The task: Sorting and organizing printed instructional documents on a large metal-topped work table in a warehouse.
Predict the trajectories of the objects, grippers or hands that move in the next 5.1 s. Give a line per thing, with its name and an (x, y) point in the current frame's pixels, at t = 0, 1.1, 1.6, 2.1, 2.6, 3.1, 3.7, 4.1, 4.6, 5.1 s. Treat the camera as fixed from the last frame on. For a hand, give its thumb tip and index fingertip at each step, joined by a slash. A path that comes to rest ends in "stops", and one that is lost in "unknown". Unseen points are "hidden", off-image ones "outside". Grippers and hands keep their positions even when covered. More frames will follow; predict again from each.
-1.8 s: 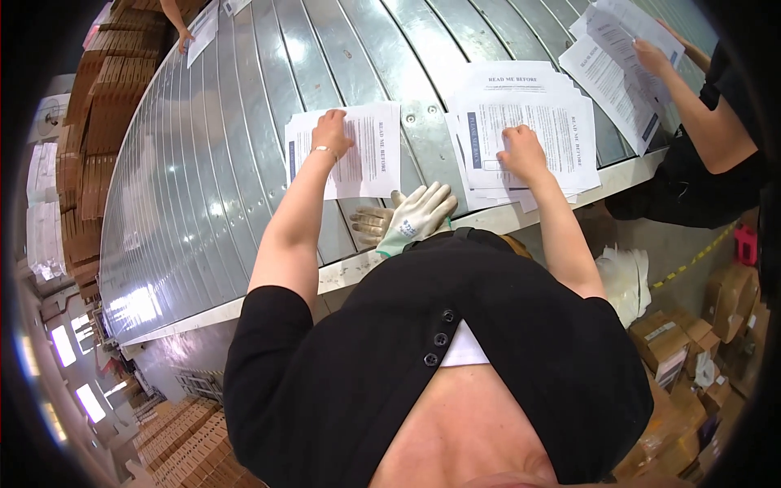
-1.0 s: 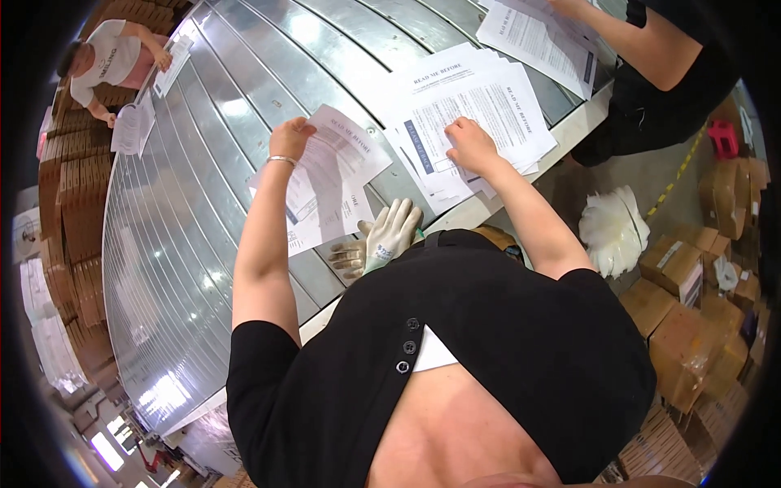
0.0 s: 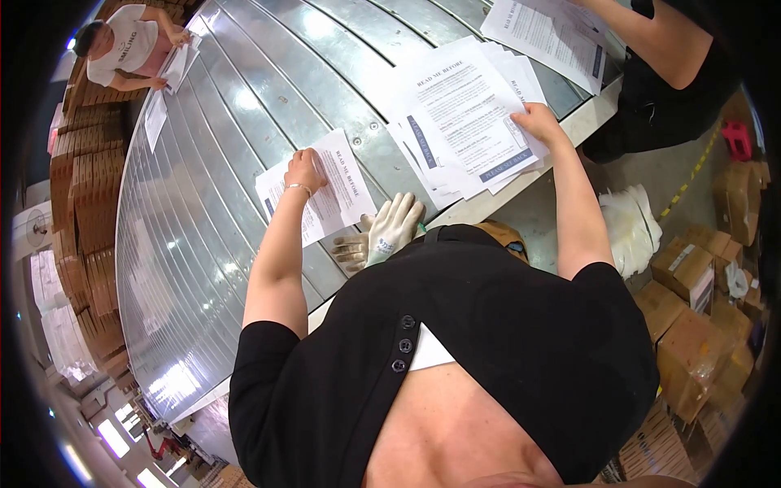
printed instruction sheet: (317, 190) (323, 139) (418, 125) (468, 116) (475, 120) (475, 120) (475, 120) hidden hidden hidden
printed instruction sheet: hidden (354, 181) (354, 181) (354, 156) (339, 154) (324, 156) (398, 83) (464, 111) (471, 106) (471, 106)
left hand: (324, 180)/(312, 152) (292, 115)/(293, 103) (363, 102)/(361, 81) (325, 176)/(300, 153) (306, 163)/(292, 155) (268, 161)/(264, 151) (352, 116)/(358, 115) (422, 136)/(426, 137) (385, 141)/(379, 146) (310, 168)/(282, 154)
right hand: (512, 117)/(515, 115) (502, 109)/(521, 86) (463, 100)/(467, 97) (517, 92)/(523, 91) (519, 96)/(528, 89) (521, 96)/(528, 90) (521, 101)/(529, 88) (525, 93)/(531, 80) (500, 102)/(505, 83) (485, 149)/(482, 119)

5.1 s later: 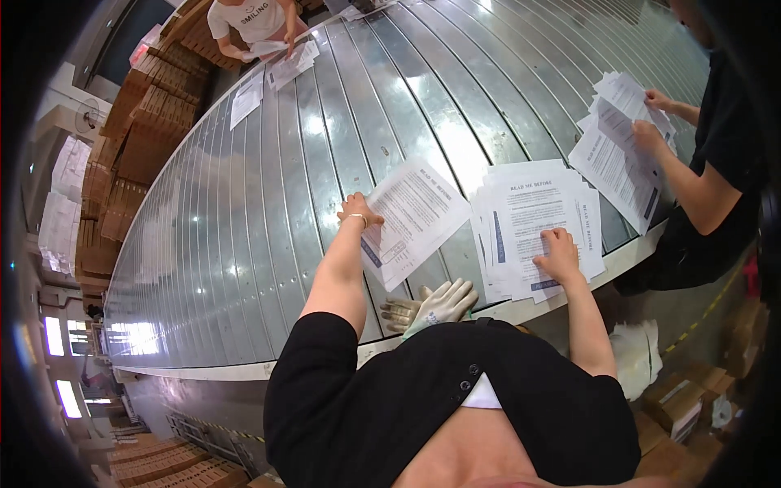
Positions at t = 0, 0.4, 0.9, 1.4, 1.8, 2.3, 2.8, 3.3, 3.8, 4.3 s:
printed instruction sheet: (409, 220) (402, 208) (475, 223) (527, 229) (537, 235) (537, 235) (537, 235) (537, 235) hidden hidden
printed instruction sheet: hidden hidden hidden (415, 234) (409, 228) (396, 198) (378, 190) (433, 174) (520, 231) (533, 230)
left hand: (382, 223)/(360, 199) (358, 196)/(353, 193) (422, 176)/(418, 175) (446, 201)/(441, 190) (374, 231)/(358, 211) (357, 201)/(353, 199) (334, 175)/(328, 175) (412, 159)/(415, 159) (487, 249)/(485, 249) (449, 219)/(445, 220)
right hand: (539, 261)/(545, 234) (539, 256)/(544, 230) (533, 230)/(548, 205) (566, 226)/(567, 221) (578, 229)/(584, 221) (578, 229)/(583, 222) (577, 228)/(583, 221) (575, 227)/(582, 221) (578, 224)/(581, 225) (572, 229)/(578, 223)

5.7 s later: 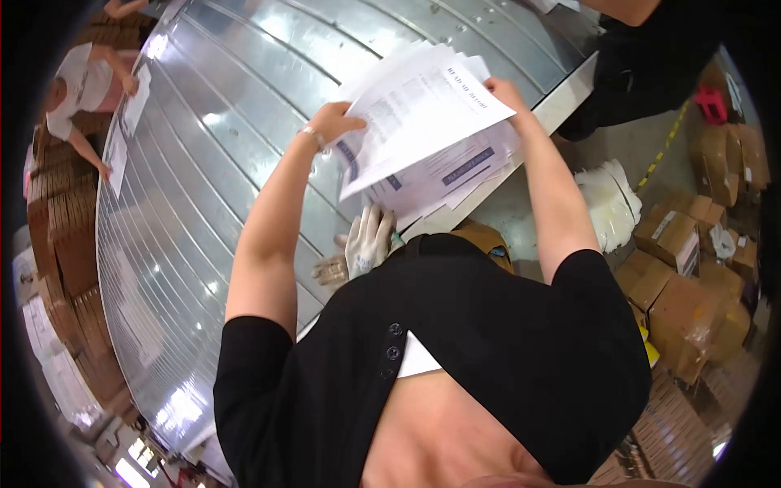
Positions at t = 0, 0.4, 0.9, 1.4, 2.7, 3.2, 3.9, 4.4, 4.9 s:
printed instruction sheet: (421, 122) (416, 146) (414, 147) (399, 157) (471, 44) (489, 2) hidden hidden hidden
stack of printed sheets: (437, 140) (408, 150) (408, 150) (414, 153) (494, 36) outside outside outside outside
white work glove with green cuff: (367, 242) (367, 242) (362, 238) (370, 220) (358, 216) (367, 201) (362, 208) (362, 207) (374, 199)
soiled work glove: (333, 268) (333, 268) (350, 271) (369, 253) (359, 246) (368, 235) (368, 240) (370, 239) (385, 232)
left hand: (361, 124)/(358, 112) (363, 217)/(334, 191) (357, 241)/(356, 233) (361, 219)/(356, 210) (351, 219)/(348, 210) (361, 203)/(354, 201) (358, 207)/(351, 206) (355, 208)/(351, 210) (371, 202)/(365, 204)
right hand: (479, 88)/(482, 85) (468, 114)/(498, 82) (462, 121)/(486, 97) (442, 138)/(437, 123) (507, 38)/(507, 21) (522, 14)/(524, 1) (528, 13)/(517, 12) (548, 7)/(536, 12) (547, 44)/(546, 55)

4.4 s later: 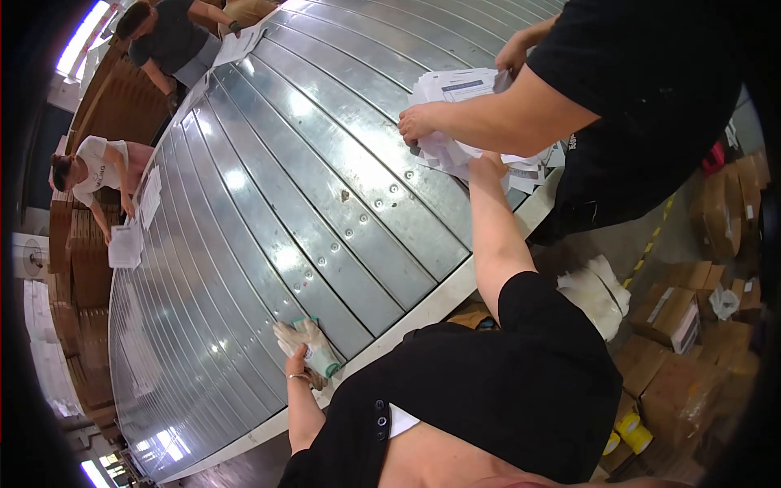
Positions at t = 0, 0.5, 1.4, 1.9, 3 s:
white work glove with green cuff: (309, 345) (314, 343) (323, 319) (346, 331) (369, 303)
soiled work glove: (312, 372) (320, 371) (334, 353) (370, 360) (329, 380)
left hand: (303, 346)/(304, 344) (311, 345)/(311, 344) (329, 332)/(325, 319) (368, 358)/(344, 342) (361, 371)/(356, 362)
right hand: (480, 131)/(471, 137) (480, 178)/(480, 190) (332, 319)/(333, 313) (372, 336)/(366, 313) (407, 284)/(399, 277)

